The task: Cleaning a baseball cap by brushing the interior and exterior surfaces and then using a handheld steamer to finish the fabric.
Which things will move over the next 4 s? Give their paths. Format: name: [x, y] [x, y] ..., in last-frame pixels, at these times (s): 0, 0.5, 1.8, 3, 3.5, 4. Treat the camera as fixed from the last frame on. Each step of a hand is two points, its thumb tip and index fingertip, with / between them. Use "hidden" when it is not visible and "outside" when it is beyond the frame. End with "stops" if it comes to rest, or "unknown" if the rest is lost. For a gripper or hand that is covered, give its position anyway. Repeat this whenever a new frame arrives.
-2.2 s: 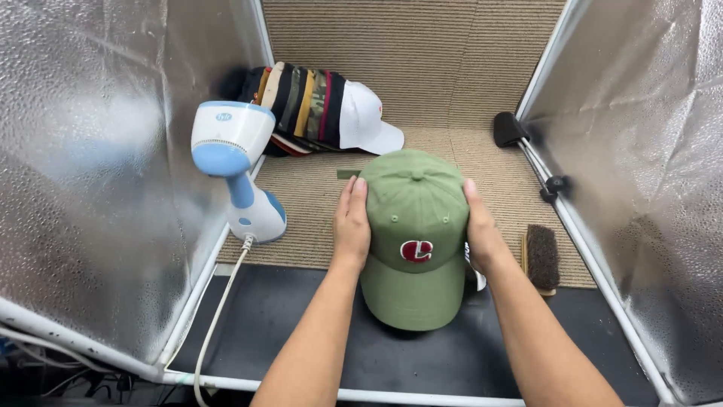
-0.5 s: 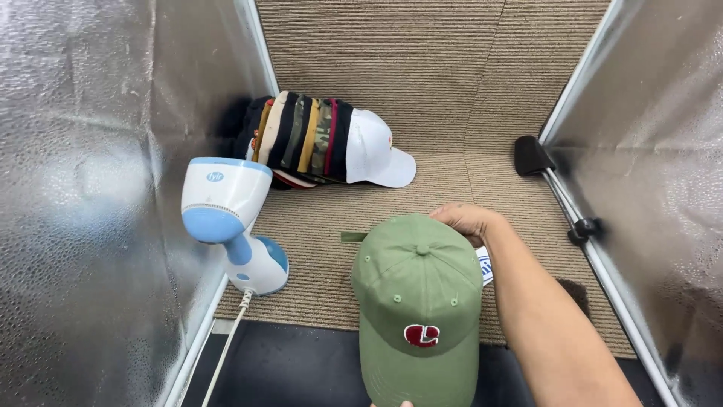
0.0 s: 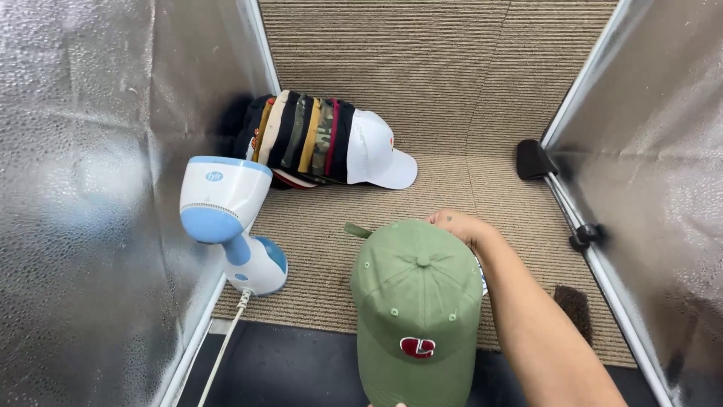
white and blue handheld steamer: [233, 232] [233, 232] [356, 172] [426, 163] [314, 171] [417, 160]
right hand: [417, 239]/[417, 242] [448, 192]/[447, 204] [414, 329]/[434, 277] stops

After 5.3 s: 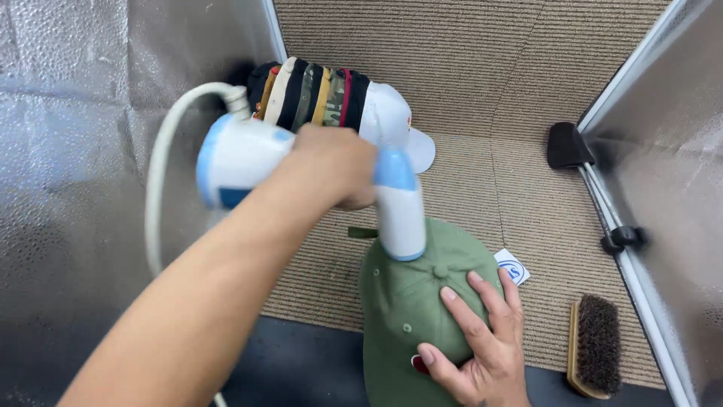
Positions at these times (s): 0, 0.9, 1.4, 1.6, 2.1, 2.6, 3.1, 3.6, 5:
green baseball cap with red logo: [430, 313] [429, 330] [430, 330] [431, 331] [434, 332] [434, 336] [432, 340] [434, 339] [436, 334]
white and blue handheld steamer: [314, 172] [287, 238] [282, 275] [272, 342] [292, 354] [288, 319] [301, 232] [327, 208] [392, 161]
left hand: [363, 182]/[359, 180] [326, 232]/[321, 227] [316, 258]/[302, 245] [310, 332]/[298, 312] [325, 355]/[314, 347] [327, 309]/[319, 297] [352, 226]/[336, 200] [367, 205]/[360, 204] [431, 184]/[424, 165]
right hand: [422, 347]/[448, 295] [448, 244]/[435, 222] [455, 242]/[437, 224] [453, 241]/[437, 224] [455, 243]/[438, 222] [453, 245]/[435, 230] [450, 244]/[434, 229] [462, 238]/[442, 220] [474, 236]/[448, 232]

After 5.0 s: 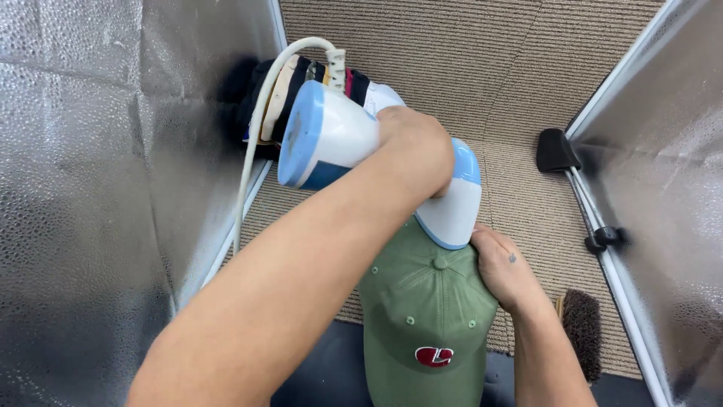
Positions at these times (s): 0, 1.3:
white and blue handheld steamer: [390, 155] [288, 299]
left hand: [427, 177]/[421, 160] [316, 290]/[312, 285]

